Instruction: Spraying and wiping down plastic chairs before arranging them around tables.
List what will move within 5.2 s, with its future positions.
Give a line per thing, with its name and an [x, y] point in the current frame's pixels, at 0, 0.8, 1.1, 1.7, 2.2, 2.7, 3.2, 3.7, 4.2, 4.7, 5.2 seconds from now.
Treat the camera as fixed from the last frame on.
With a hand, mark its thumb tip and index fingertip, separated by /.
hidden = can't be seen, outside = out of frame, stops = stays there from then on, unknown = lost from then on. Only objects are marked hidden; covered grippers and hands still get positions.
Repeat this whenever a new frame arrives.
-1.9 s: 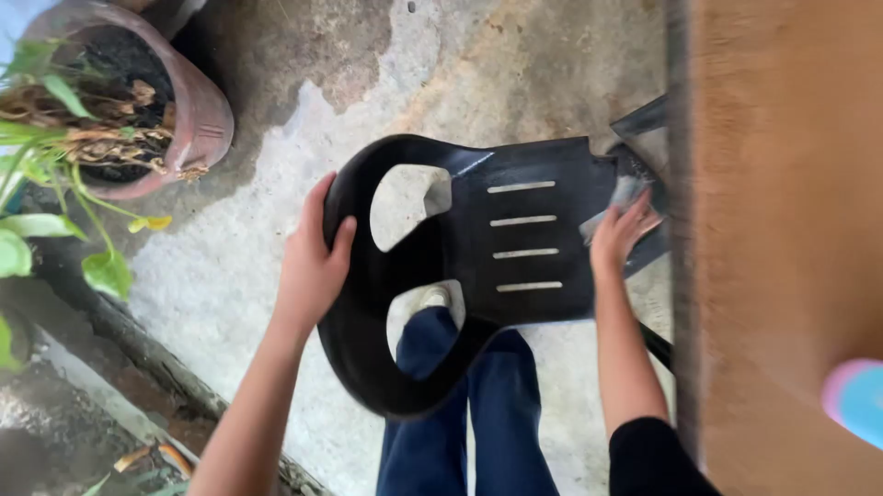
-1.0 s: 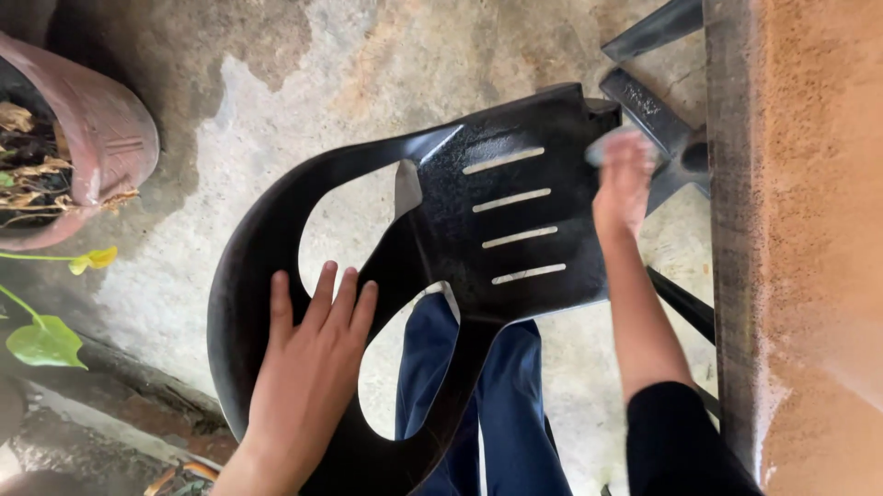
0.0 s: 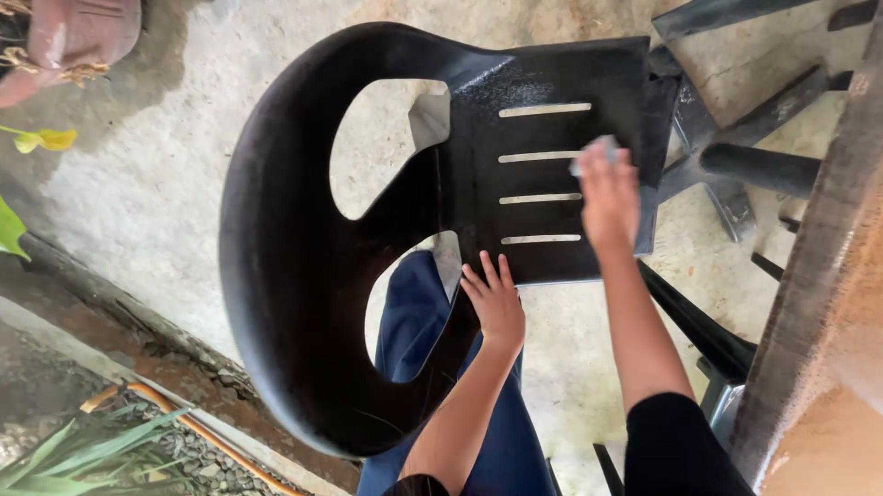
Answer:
grey-blue cleaning cloth: [596, 154] [563, 248] [515, 265] [437, 267] [439, 153] [277, 366] [459, 21] [380, 115] [392, 406] [490, 232] [526, 238]
left hand: [511, 292]/[502, 253] [496, 309]/[496, 281] [451, 337]/[453, 314] [295, 331]/[231, 261] [274, 289]/[233, 198] [90, 413]/[119, 213] [311, 290]/[220, 188] [293, 337]/[206, 204] [310, 294]/[215, 215] [305, 294]/[217, 221] [309, 303]/[223, 227]
right hand: [592, 185]/[585, 161] [553, 263]/[553, 236] [534, 279]/[523, 270] [450, 273]/[458, 238] [430, 177]/[443, 148] [271, 430]/[255, 385] [449, 45]/[488, 21] [366, 145]/[415, 96] [390, 441]/[391, 395] [500, 242]/[493, 218] [530, 258]/[515, 237]

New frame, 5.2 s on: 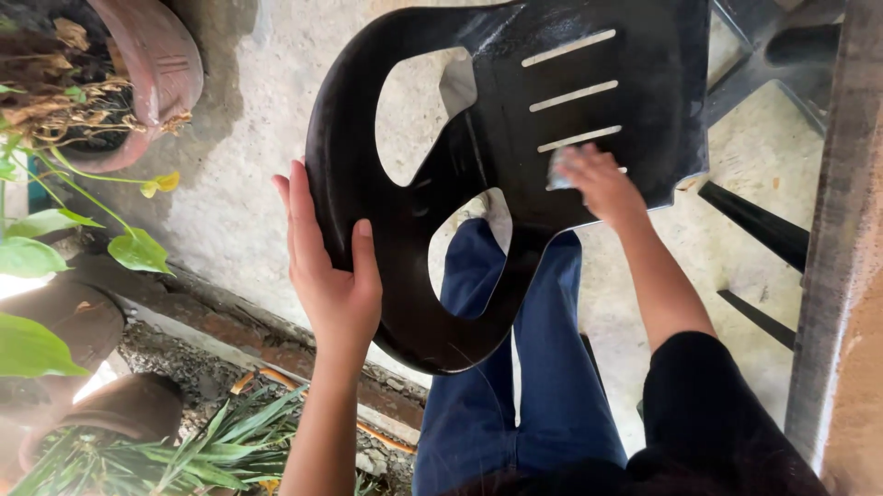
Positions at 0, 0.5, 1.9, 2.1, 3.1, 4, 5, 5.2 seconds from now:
grey-blue cleaning cloth: [563, 167] [449, 98] [607, 284] [673, 353] [814, 337] outside hidden hidden
blue and pink spray bottle: outside outside outside outside [365, 358] [167, 31] outside outside
left hand: [363, 221]/[292, 166] [435, 209]/[427, 139] [576, 242]/[585, 183] outside outside unknown
right hand: [571, 185]/[552, 168] [471, 117]/[452, 89] [618, 290]/[626, 272] [727, 424]/[722, 372] outside/[880, 385] outside unknown

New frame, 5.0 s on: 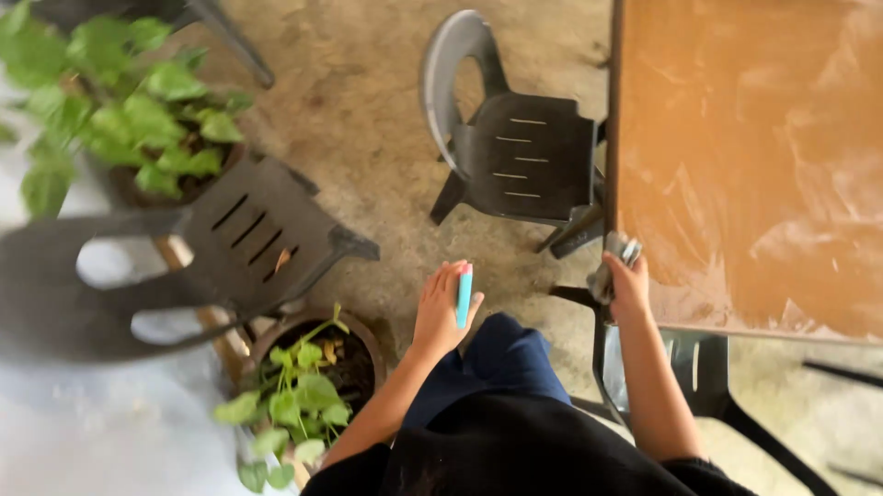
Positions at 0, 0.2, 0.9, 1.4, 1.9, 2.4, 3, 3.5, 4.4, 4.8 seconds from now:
grey-blue cleaning cloth: [614, 266] [652, 209] [664, 169] stops
blue and pink spray bottle: [464, 296] [472, 239] [519, 121] [497, 115] [492, 83] [514, 140] [534, 159] [503, 208] [463, 106] [548, 155]
dark grey plastic chair: [504, 145] [504, 145] [504, 145] [500, 133] [490, 99] [484, 76] stops
left hand: [487, 295]/[468, 268] [511, 223]/[495, 197] [546, 102]/[535, 51] [450, 18]/[436, 29] outside [495, 63]/[497, 52] [492, 110]/[492, 106] [475, 131]/[474, 128] [389, 84]/[382, 77] [397, 49]/[391, 41]
right hand: [600, 255]/[614, 250] [640, 188]/[661, 187] [518, 98]/[536, 60] [487, 47]/[486, 55] [492, 19]/[490, 21] [514, 93]/[514, 100] [540, 117]/[542, 117] [493, 176]/[497, 171] [453, 70]/[456, 75] [543, 116]/[541, 124]

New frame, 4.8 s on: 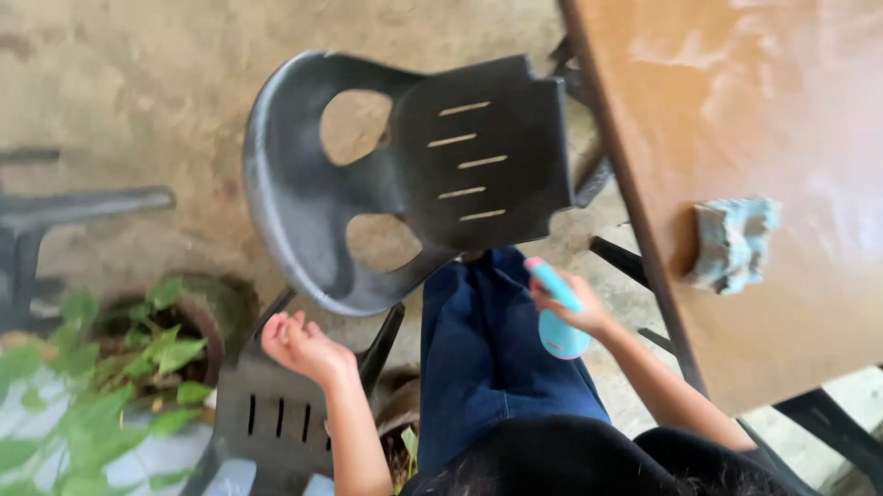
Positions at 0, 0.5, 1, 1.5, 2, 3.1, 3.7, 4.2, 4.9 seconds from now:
grey-blue cleaning cloth: [733, 244] [733, 244] [712, 239] [419, 136] [486, 110] [529, 98] [538, 65] [397, 137] [532, 164]
blue and pink spray bottle: [559, 314] [803, 129] [756, 134] hidden hidden hidden hidden hidden hidden
dark grey plastic chair: [407, 172] [407, 172] [407, 172] [394, 164] [394, 163] [392, 157] [391, 149] [391, 157] [391, 172]
left hand: [290, 318]/[275, 319] [485, 218]/[468, 184] [284, 206]/[243, 178] [287, 71]/[279, 36] [326, 88]/[310, 50] [309, 74]/[306, 46] [301, 70]/[313, 56] [305, 77]/[317, 63] [332, 224]/[319, 208]
right hand: [531, 295]/[532, 295] [852, 102]/outside [689, 259]/[714, 228] [411, 153]/[414, 128] [475, 131]/[462, 113] [512, 126]/[501, 97] [517, 79]/[517, 50] [404, 168]/[387, 133] [501, 182]/[511, 152]

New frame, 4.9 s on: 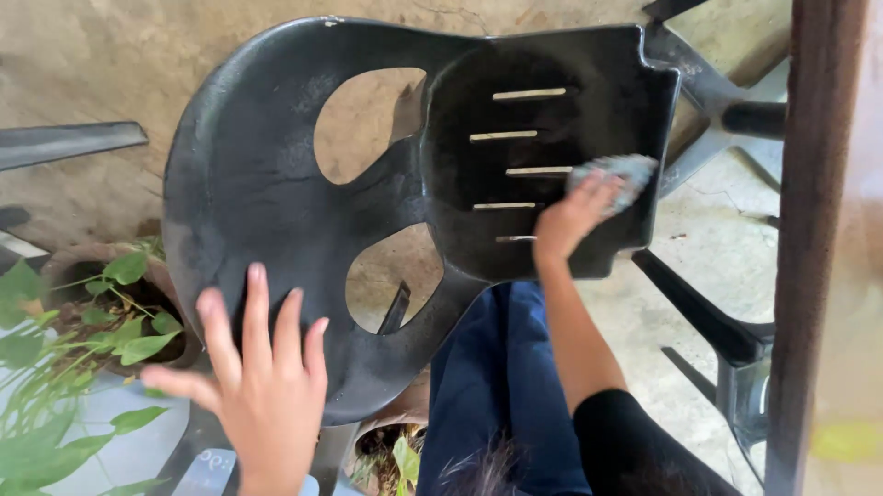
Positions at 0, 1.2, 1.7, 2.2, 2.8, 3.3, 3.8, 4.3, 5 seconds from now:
grey-blue cleaning cloth: [614, 182] [470, 235] [534, 279] [583, 231] [326, 374] [427, 307] [334, 360] [140, 128] [288, 292]
left hand: [330, 324]/[310, 296] [402, 395]/[392, 384] [398, 378]/[381, 363] [333, 383]/[334, 369] [221, 486]/[266, 374] [215, 473]/[260, 375] [211, 467]/[150, 379] [255, 385]/[175, 371] [259, 443]/[179, 372]
right hand: [570, 207]/[596, 171] [466, 271]/[456, 249] [542, 296]/[527, 280] [587, 231]/[587, 233] [329, 418]/[314, 374] [428, 308]/[431, 297] [327, 400]/[314, 355] [153, 142]/[116, 98] [305, 310]/[278, 287]

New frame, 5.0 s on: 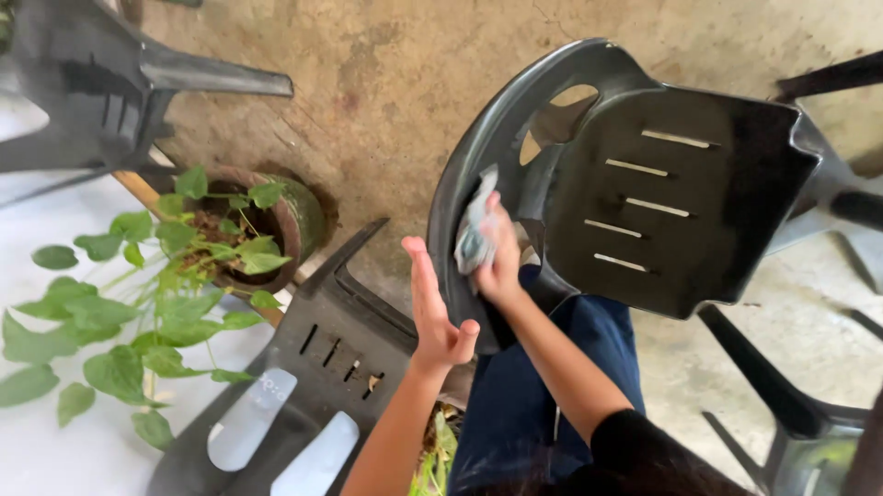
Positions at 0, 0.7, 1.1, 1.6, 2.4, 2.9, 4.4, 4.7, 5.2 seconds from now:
grey-blue cleaning cloth: [477, 227] [563, 130] [519, 185] [571, 167] [603, 44] [639, 94] [590, 485] [389, 429] [117, 201]
blue and pink spray bottle: hidden hidden hidden hidden hidden hidden outside outside [120, 314]
dark grey plastic chair: [586, 190] [586, 190] [586, 190] [586, 190] [593, 188] [595, 187] [598, 252] stops
left hand: [473, 321]/[424, 254] [483, 293]/[430, 246] [484, 293]/[433, 247] [461, 272]/[429, 240] [463, 271]/[420, 243] [461, 270]/[413, 246] [606, 483]/[616, 455] [375, 423]/[398, 393] [77, 187]/[134, 158]
right hand: [479, 247]/[479, 219] [546, 171]/[563, 133] [519, 220]/[520, 183] [552, 199]/[575, 166] [578, 77]/[612, 41] [615, 138]/[644, 92] outside outside [17, 262]/outside

